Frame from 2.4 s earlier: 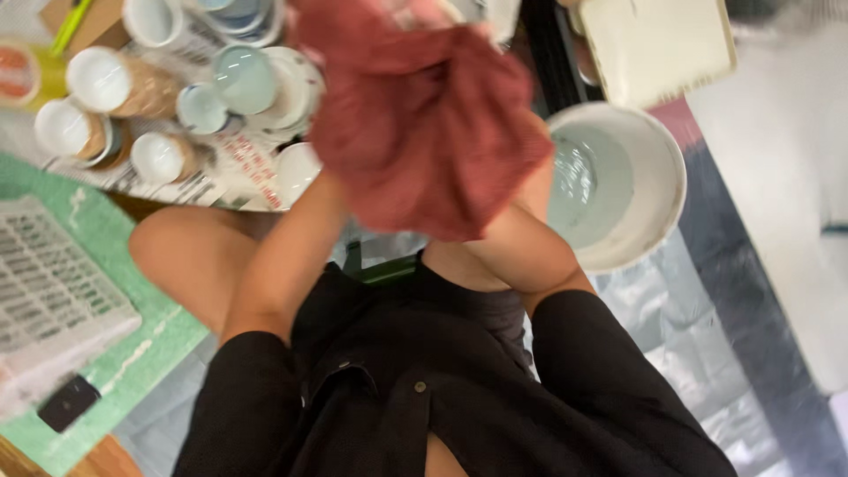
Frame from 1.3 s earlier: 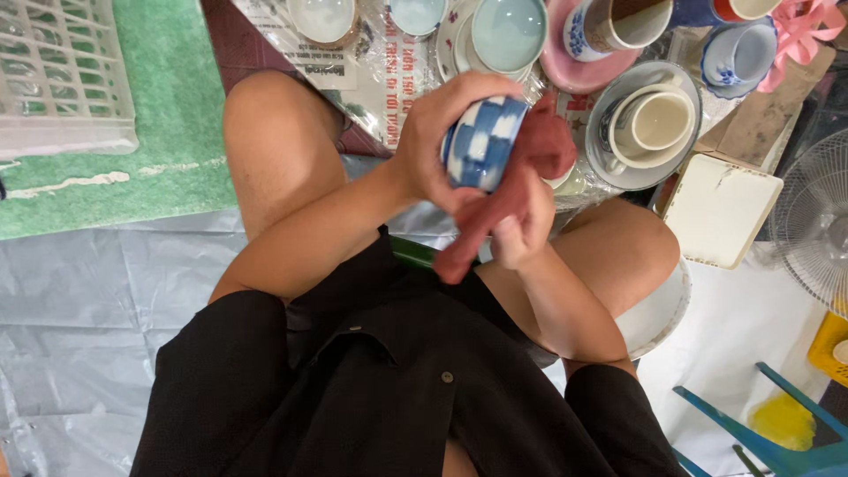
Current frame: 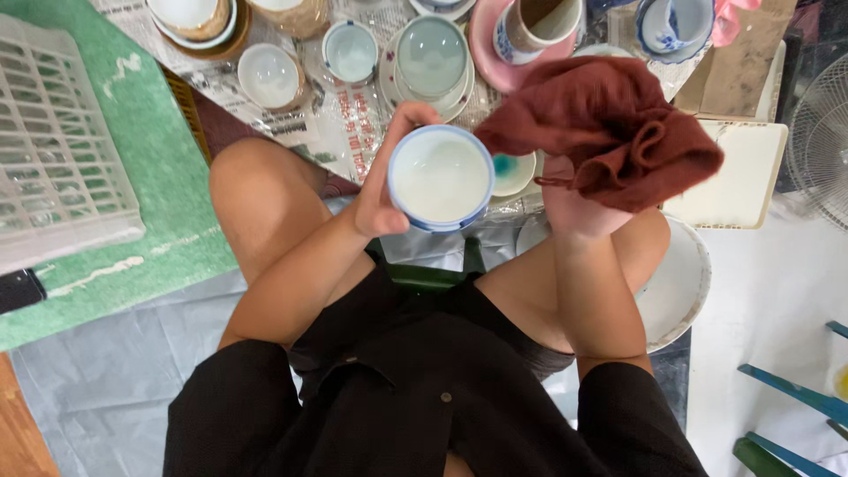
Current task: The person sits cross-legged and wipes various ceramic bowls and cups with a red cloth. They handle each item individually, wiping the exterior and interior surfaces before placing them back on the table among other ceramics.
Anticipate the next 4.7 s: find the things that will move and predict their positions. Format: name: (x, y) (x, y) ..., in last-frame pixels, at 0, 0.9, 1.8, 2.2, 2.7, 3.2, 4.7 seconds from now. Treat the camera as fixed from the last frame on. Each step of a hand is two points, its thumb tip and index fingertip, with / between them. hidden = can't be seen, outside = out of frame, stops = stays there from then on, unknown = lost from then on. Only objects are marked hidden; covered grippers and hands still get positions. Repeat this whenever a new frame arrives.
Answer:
red cloth: (610, 130) (496, 161) (513, 205) (489, 124) (462, 129) (487, 134) (545, 138)
blue and white checkered bowl: (440, 176) (457, 212) (467, 180) (461, 195) (450, 196) (477, 188) (422, 151)
left hand: (404, 220)/(439, 120) (470, 252)/(464, 164) (462, 223)/(470, 132) (458, 255)/(447, 144) (442, 214)/(465, 141) (478, 242)/(464, 142) (360, 130)/(431, 101)
right hand: (615, 128)/(586, 98) (447, 266)/(481, 263) (536, 143)/(474, 106) (493, 254)/(499, 139) (440, 243)/(467, 193) (537, 182)/(508, 146) (538, 179)/(531, 119)

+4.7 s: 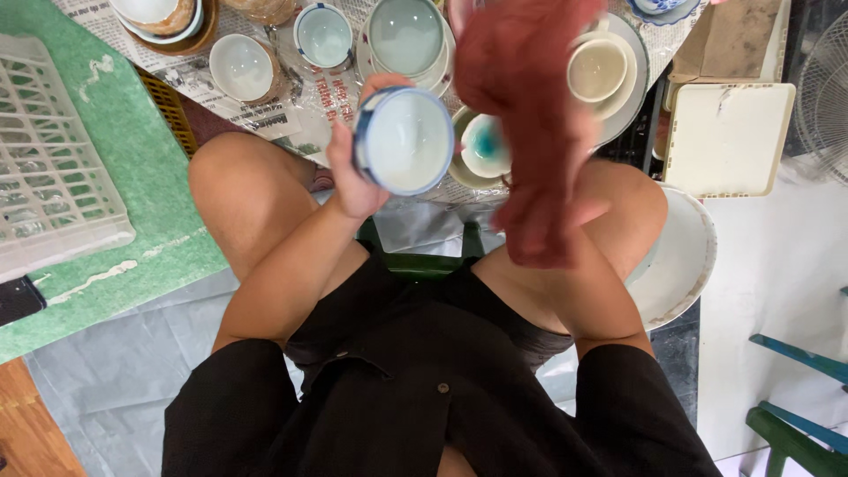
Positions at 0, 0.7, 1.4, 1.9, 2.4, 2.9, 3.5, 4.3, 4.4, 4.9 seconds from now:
red cloth: (533, 119) (467, 144) (458, 142) (468, 136) (482, 131) (470, 132) (508, 126) (468, 167) (473, 167) (491, 209)
blue and white checkered bowl: (404, 140) (396, 147) (402, 136) (404, 142) (420, 133) (418, 130) (410, 152) (441, 177) stops
left hand: (335, 122)/(411, 87) (361, 106)/(425, 102) (379, 164)/(401, 81) (371, 160)/(433, 83) (436, 204)/(422, 81) (425, 187)/(426, 80) (369, 156)/(442, 109) (446, 182)/(452, 136) (447, 187)/(453, 138) (448, 220)/(442, 118)
right hand: (527, 163)/(518, 99) (431, 200)/(412, 173) (425, 201)/(415, 166) (457, 193)/(421, 180) (434, 185)/(427, 169) (446, 184)/(422, 163) (480, 261)/(450, 186) (477, 145)/(462, 116) (477, 143)/(468, 116) (447, 148)/(474, 142)

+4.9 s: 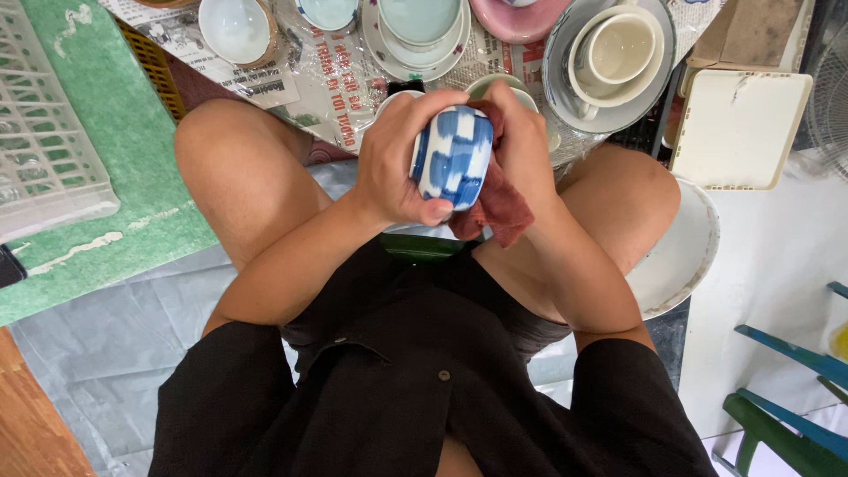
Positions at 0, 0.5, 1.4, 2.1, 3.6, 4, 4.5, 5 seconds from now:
red cloth: (498, 196) (503, 207) (499, 180) (487, 163) (460, 145) (502, 175) (490, 183) (508, 178)
blue and white checkered bowl: (452, 158) (444, 168) (464, 144) (432, 121) (460, 143) (489, 133) (489, 138) (490, 142)
left hand: (456, 208)/(453, 95) (459, 230)/(450, 139) (464, 206)/(475, 111) (458, 168)/(403, 70) (456, 138)/(448, 73) (501, 166)/(468, 78) (446, 128)/(471, 93) (502, 169)/(476, 83)
right hand: (455, 129)/(484, 124) (447, 174)/(440, 143) (460, 123)/(471, 98) (470, 115)/(460, 103) (458, 144)/(478, 89) (482, 113)/(530, 112) (457, 165)/(461, 127) (482, 123)/(527, 95)

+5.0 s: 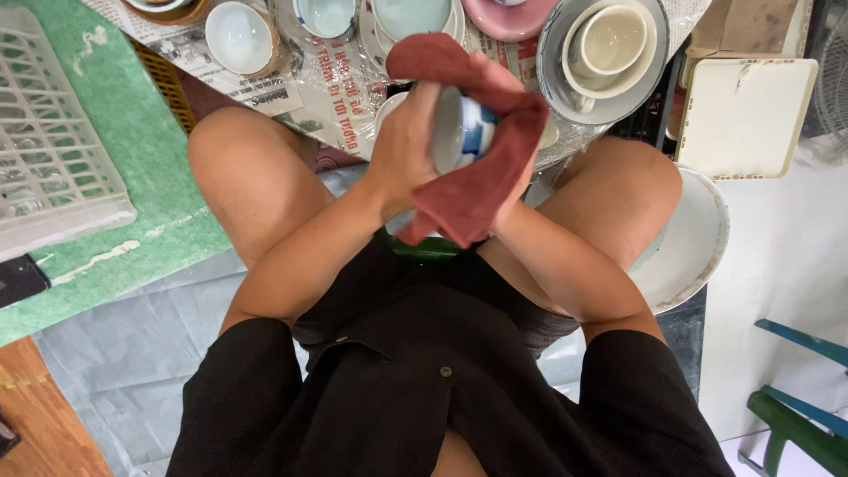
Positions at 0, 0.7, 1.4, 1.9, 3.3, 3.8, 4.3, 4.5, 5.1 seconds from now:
red cloth: (485, 166) (454, 128) (452, 140) (453, 141) (473, 117) (472, 115) (511, 172) (526, 192) (686, 370)
blue and white checkered bowl: (461, 130) (168, 31) (214, 38) (211, 34) (217, 38) stops
white cup with blue stripes: (323, 16) (323, 16) (323, 16) (323, 16) hidden (327, 42) (492, 136) (568, 117) (706, 234)
left hand: (487, 160)/(455, 77) (218, 40)/outside (247, 64)/(189, 15) (241, 63)/(187, 9) unknown
right hand: (453, 112)/(499, 83) (491, 72)/(429, 63) (495, 81)/(431, 78) (496, 78)/(432, 84) (537, 43)/(453, 46) (524, 54)/(434, 17) (471, 111)/(462, 53) (503, 136)/(508, 77) (710, 343)/(737, 337)

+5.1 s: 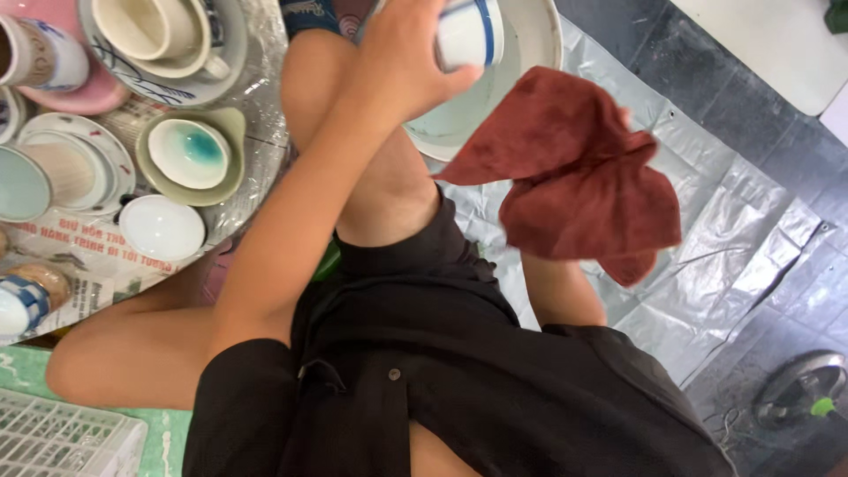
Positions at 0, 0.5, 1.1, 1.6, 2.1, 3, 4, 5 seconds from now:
red cloth: (576, 172) (611, 144) (361, 129) (170, 191) (173, 209) (100, 90) (108, 175) (61, 222)
white cup with blue stripes: (468, 33) (493, 78) (305, 140) (69, 206) (135, 224) (43, 236) (6, 263) (107, 237)
left hand: (470, 67)/(452, 4) (471, 99)/(486, 57) (270, 120)/(309, 77) (63, 222)/(58, 181) (72, 212)/(138, 196) (73, 286)/(27, 211) (39, 287)/outside (174, 232)/(61, 223)
right hand: (565, 129)/(600, 90) (579, 113)/(644, 81) (329, 135)/(307, 90) (133, 213)/(85, 163) (167, 262)/(122, 237) (73, 151)/(16, 78) (113, 220)/(49, 172) (100, 293)/outside

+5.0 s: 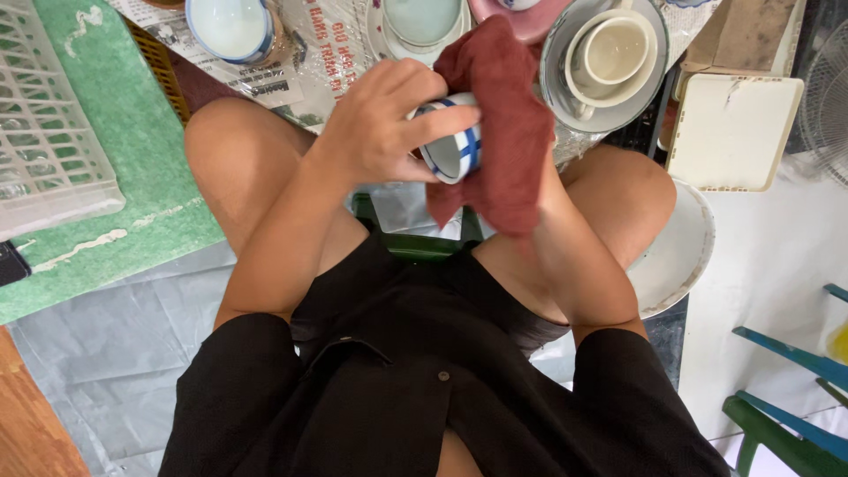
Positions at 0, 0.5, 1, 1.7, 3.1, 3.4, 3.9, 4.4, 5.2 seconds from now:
red cloth: (504, 133) (483, 126) (433, 152) (455, 146) (454, 131) (433, 156) (521, 134) (444, 127) (475, 100)
white cup with blue stripes: (450, 138) hidden hidden (416, 130) (422, 139) (401, 152) (413, 99) (398, 107) (355, 70)
left hand: (453, 166)/(467, 112) (436, 130)/(452, 93) (466, 157)/(480, 102) (463, 128)/(442, 77) (438, 168)/(443, 96) (418, 199)/(431, 133) (443, 128)/(421, 53) (415, 151)/(415, 66) (379, 111)/(337, 27)
right hand: (424, 176)/(445, 78) (415, 142)/(468, 41) (449, 166)/(464, 75) (515, 89)/(452, 78) (457, 174)/(452, 169) (443, 181)/(436, 182) (576, 107)/(539, 69) (444, 190)/(456, 135) (551, 54)/(492, 35)

